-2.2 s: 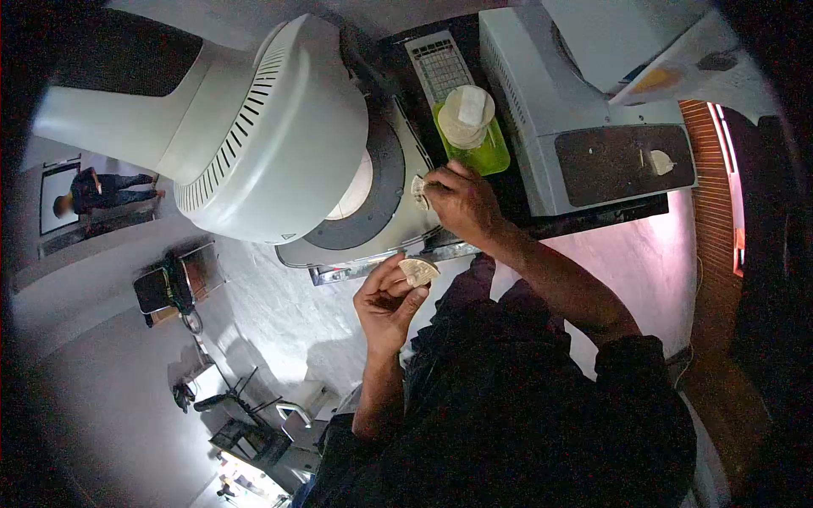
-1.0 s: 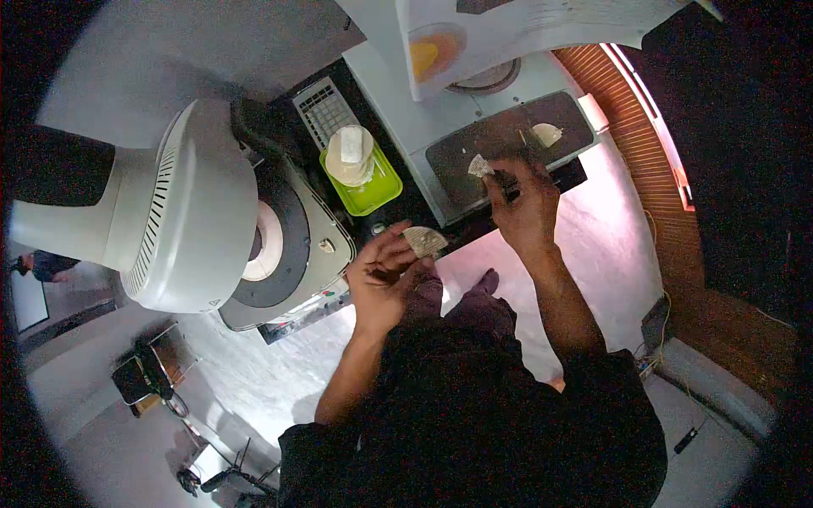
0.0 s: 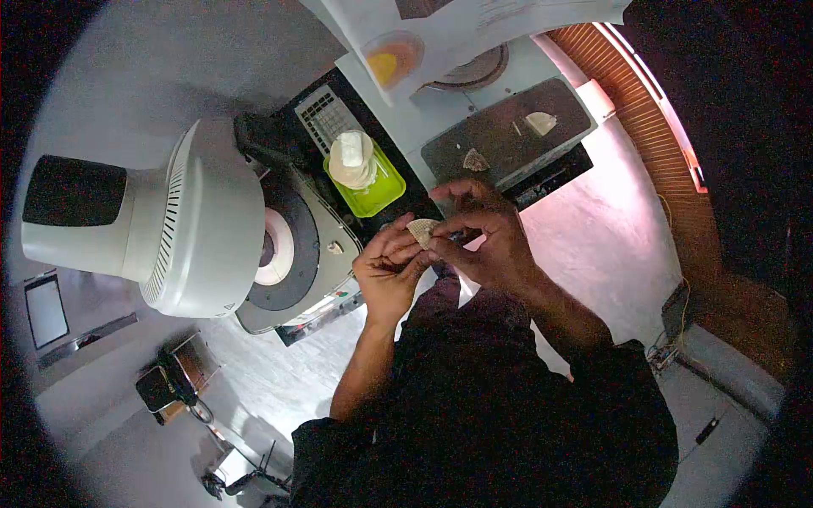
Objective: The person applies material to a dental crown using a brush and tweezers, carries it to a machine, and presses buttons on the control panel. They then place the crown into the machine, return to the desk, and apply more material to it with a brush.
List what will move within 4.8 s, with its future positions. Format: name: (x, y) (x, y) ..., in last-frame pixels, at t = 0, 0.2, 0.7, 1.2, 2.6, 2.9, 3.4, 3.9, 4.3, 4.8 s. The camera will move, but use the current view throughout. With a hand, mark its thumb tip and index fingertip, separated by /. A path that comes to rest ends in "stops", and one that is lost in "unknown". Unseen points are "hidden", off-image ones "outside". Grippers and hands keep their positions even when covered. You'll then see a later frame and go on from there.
quarter-round honeycomb firing tray: (423, 232) (423, 235) (428, 237) (425, 233) (462, 175) (461, 175) (458, 177) (458, 177) hidden hidden
small white dental crown: hidden hidden hidden (456, 230) (513, 177) (514, 176) (511, 173) (494, 165) (503, 157) (501, 160)
left hand: (430, 252)/(408, 216) (431, 256)/(408, 219) (434, 259)/(413, 221) (429, 252)/(407, 225) (469, 175)/(467, 163) (469, 171)/(468, 163) (418, 164)/(417, 160) (375, 193)/(372, 186) (484, 186)/(470, 148) (494, 190)/(472, 143)
right hand: (436, 245)/(436, 232) (435, 246)/(434, 235) (436, 249)/(441, 236) (461, 233)/(465, 228) (511, 183)/(518, 178) (514, 183)/(521, 178) (511, 180)/(519, 174) (493, 172)/(501, 167) (501, 167)/(506, 159) (500, 176)/(504, 162)

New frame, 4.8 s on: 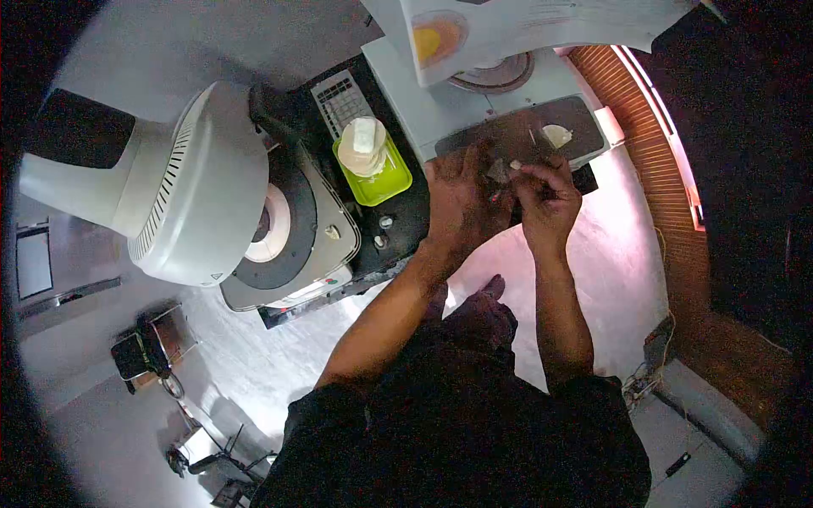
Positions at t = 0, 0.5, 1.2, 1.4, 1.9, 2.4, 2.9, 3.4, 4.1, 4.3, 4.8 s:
small honeycomb firing tray wedge: (498, 170) (505, 174) (504, 169) (506, 168) (507, 167) (507, 168) (503, 164) (505, 170) (511, 178) (519, 177) (515, 167)
left hand: (504, 193)/(489, 143) (511, 197)/(487, 144) (509, 193)/(487, 148) (511, 194)/(492, 143) (509, 185)/(493, 134) (510, 186)/(498, 142) (508, 186)/(493, 138) (496, 188)/(502, 151) (512, 198)/(515, 140) (534, 199)/(511, 132) (520, 181)/(507, 120)
right hand: (511, 181)/(517, 168) (514, 182)/(519, 170) (513, 176)/(522, 166) (515, 173)/(523, 164) (517, 168)/(523, 161) (517, 172)/(521, 162) (519, 172)/(522, 161) (523, 175)/(521, 161) (530, 188)/(532, 175) (538, 187)/(538, 175) (538, 185)/(539, 173)

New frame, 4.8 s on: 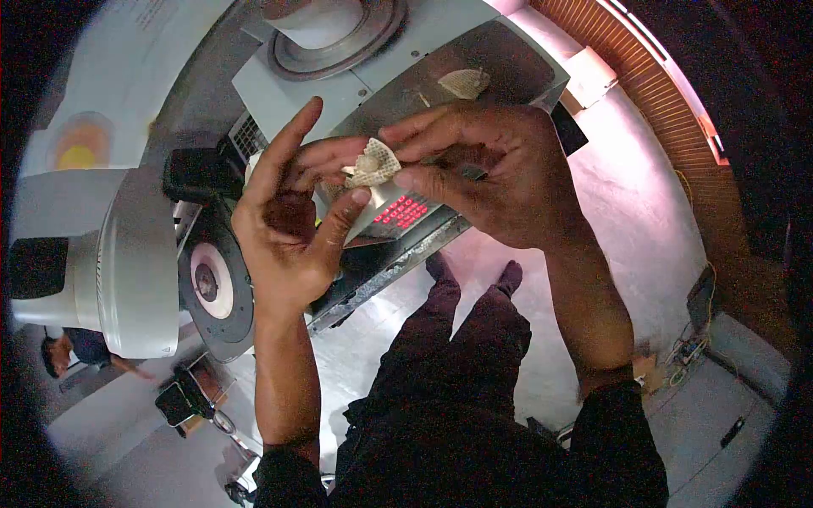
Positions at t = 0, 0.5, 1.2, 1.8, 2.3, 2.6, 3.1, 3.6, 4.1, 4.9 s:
small honeycomb firing tray wedge: (376, 164) (372, 155) (365, 55) hidden hidden hidden hidden hidden hidden hidden
small white dental crown: (367, 163) (366, 108) (367, 40) hidden hidden hidden hidden hidden hidden hidden
left hand: (369, 189)/(317, 106) (363, 174)/(316, 92) (310, 143)/(269, 81) (316, 208)/(292, 153) (307, 212)/(289, 167) (304, 215)/(286, 171) (305, 214)/(291, 173) (305, 211)/(291, 171) (305, 213)/(290, 172) (302, 217)/(283, 172)
right hand: (411, 181)/(405, 161) (405, 171)/(397, 140) (401, 68)/(385, 40) outside outside outside outside outside outside outside

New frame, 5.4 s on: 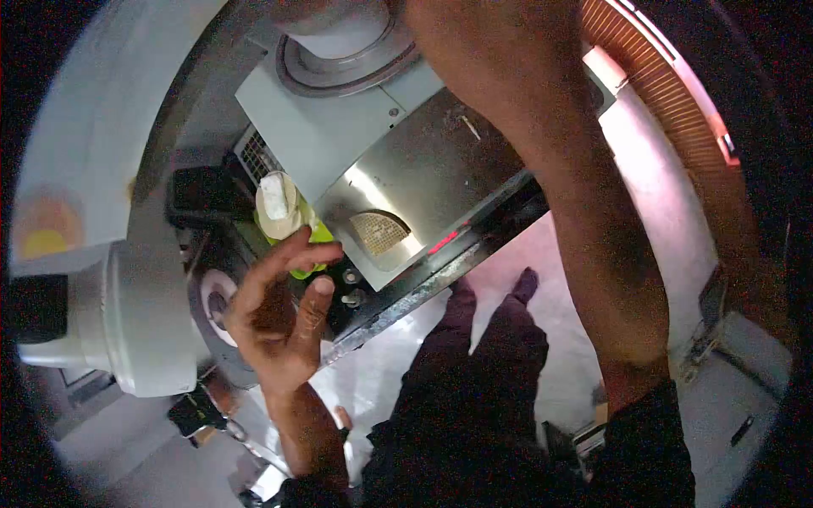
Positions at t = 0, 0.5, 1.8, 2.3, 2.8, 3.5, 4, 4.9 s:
thin firing pin: (471, 127) (471, 127) (471, 127) (471, 127) (471, 127) (471, 127) (467, 147) (458, 188)
left hand: (330, 283)/(299, 229) (345, 351)/(349, 365) (458, 367)/(449, 370) (479, 393)/(474, 388) (433, 376)/(434, 361) (396, 354)/(396, 345) (382, 356)/(381, 348) (378, 359)/(378, 350)
right hand: outside (576, 219)/(586, 192) (515, 242)/(534, 209) (536, 284)/(537, 274) (513, 310)/(511, 302) (473, 137)/(477, 122) (476, 130)/(492, 127) (472, 204)/(465, 185)

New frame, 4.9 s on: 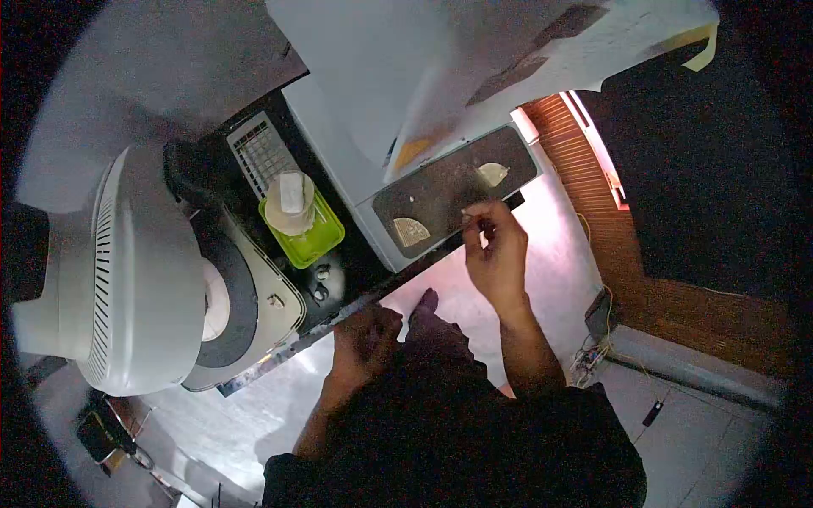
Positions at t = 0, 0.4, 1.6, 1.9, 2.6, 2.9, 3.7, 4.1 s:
thin firing pin: (466, 212) (432, 235) (429, 230) (429, 229) (415, 232) (416, 234) (413, 237) hidden
left hand: (396, 323)/(394, 317) (390, 280)/(382, 275) (435, 308)/(428, 302) (421, 293)/(405, 277) (408, 254)/(384, 212) stops
right hand: (472, 222)/(473, 211) (439, 239)/(439, 232) (436, 233)/(437, 227) (436, 232)/(441, 224) (421, 237)/(428, 205) (421, 238)/(429, 207) (421, 241)/(417, 213) (420, 242)/(416, 242)

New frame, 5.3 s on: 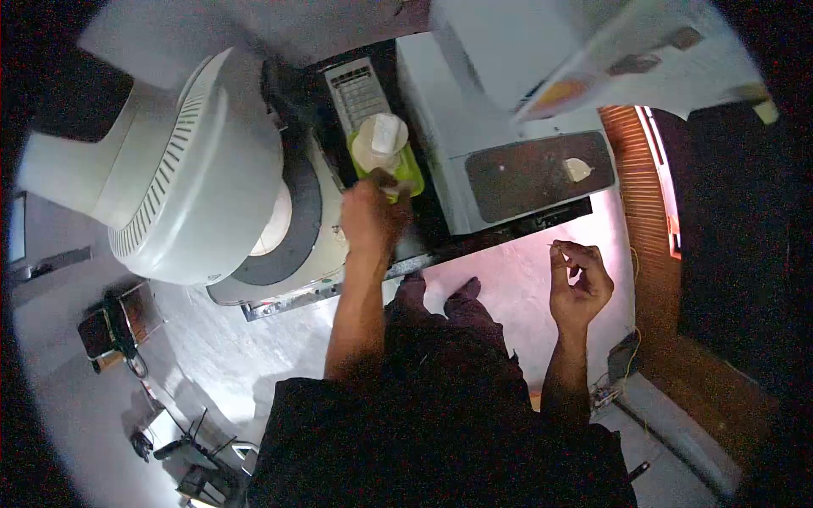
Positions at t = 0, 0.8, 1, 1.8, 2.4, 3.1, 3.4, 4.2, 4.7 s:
quarter-round honeycomb firing tray: (393, 193) (518, 189) stops
quarter-round honeycomb firing tray: (577, 169) (577, 169) (577, 169) (577, 169) (577, 169) (577, 169) (575, 169) (624, 234) (634, 263)
thin firing pin: (551, 245) (605, 240) (620, 237) hidden hidden hidden hidden (647, 237) (637, 257)
left hand: (402, 192)/(390, 187) (510, 207)/(513, 190) (513, 207)/(514, 190) (583, 227)/(573, 227) (585, 218)/(582, 204) (569, 183)/(567, 160) (568, 183)/(568, 159) (615, 247)/(622, 224) (622, 277)/(634, 252)
right hand: (554, 248)/(560, 248) (605, 245)/(611, 244) (621, 239)/(627, 238) (638, 239)/(641, 237) (639, 238)/(644, 236) (642, 237)/(646, 236) (641, 238)/(645, 236) (648, 240)/(656, 234) (640, 257)/(643, 255)

